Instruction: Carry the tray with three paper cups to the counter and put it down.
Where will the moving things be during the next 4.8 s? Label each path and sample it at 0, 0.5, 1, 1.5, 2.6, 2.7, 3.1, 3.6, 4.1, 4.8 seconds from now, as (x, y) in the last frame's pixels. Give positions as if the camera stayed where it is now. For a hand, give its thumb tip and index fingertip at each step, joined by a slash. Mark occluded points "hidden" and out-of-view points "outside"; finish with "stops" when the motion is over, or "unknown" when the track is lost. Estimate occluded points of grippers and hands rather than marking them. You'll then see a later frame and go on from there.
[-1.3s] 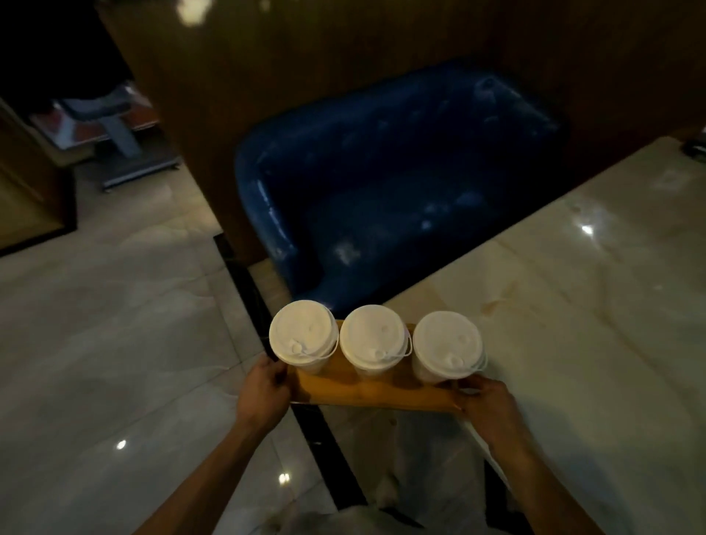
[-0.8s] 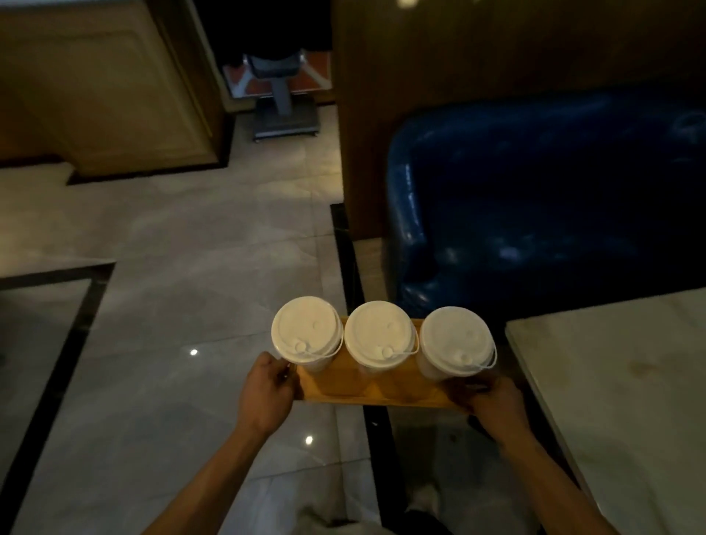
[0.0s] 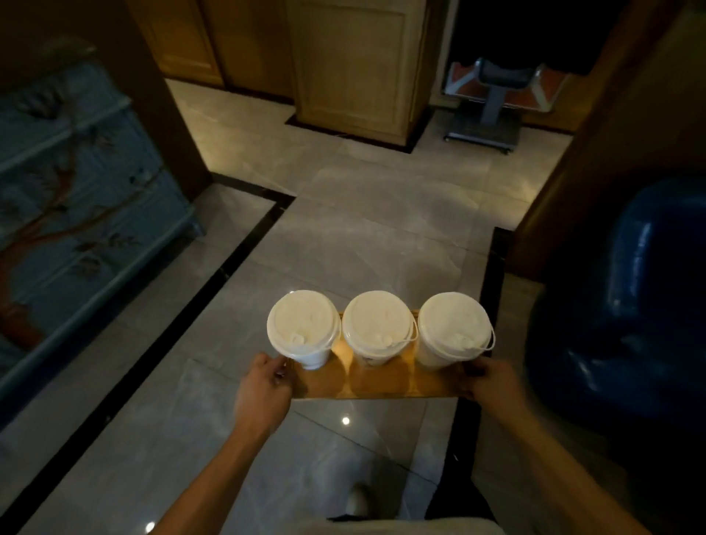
wooden tray with three lidded paper cups: (378, 373) (296, 334) (236, 282) (203, 263) (33, 222) (28, 217) (6, 182) outside outside outside
left hand: (282, 373)/(289, 361) (204, 364)/(212, 358) (163, 337)/(171, 331) (135, 314)/(141, 309) outside outside outside outside outside outside
right hand: (449, 375)/(446, 365) (366, 314)/(358, 311) (289, 251)/(274, 241) (249, 230)/(239, 223) (94, 191)/(89, 183) (90, 188)/(85, 179) (70, 160)/(62, 154) (52, 129)/(43, 123) (28, 104)/(14, 95) outside

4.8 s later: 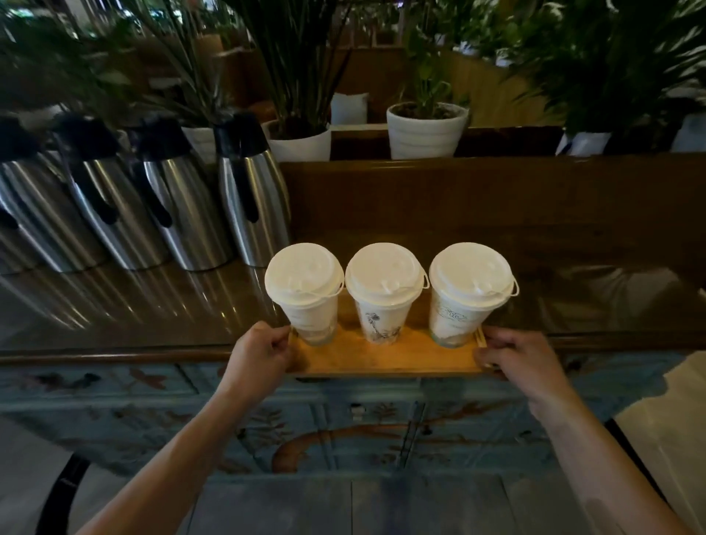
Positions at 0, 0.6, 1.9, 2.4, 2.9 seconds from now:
wooden tray with three lidded paper cups: (386, 346) (385, 293) (410, 257) (405, 255) (404, 252)
left hand: (290, 342)/(299, 351) (312, 289)/(321, 291) (343, 262)/(347, 261) (340, 258)/(345, 257) (341, 255)/(350, 253)
right hand: (470, 350)/(467, 322) (455, 293)/(452, 274) (467, 257)/(466, 248) (462, 256)/(459, 248) (461, 254)/(460, 247)

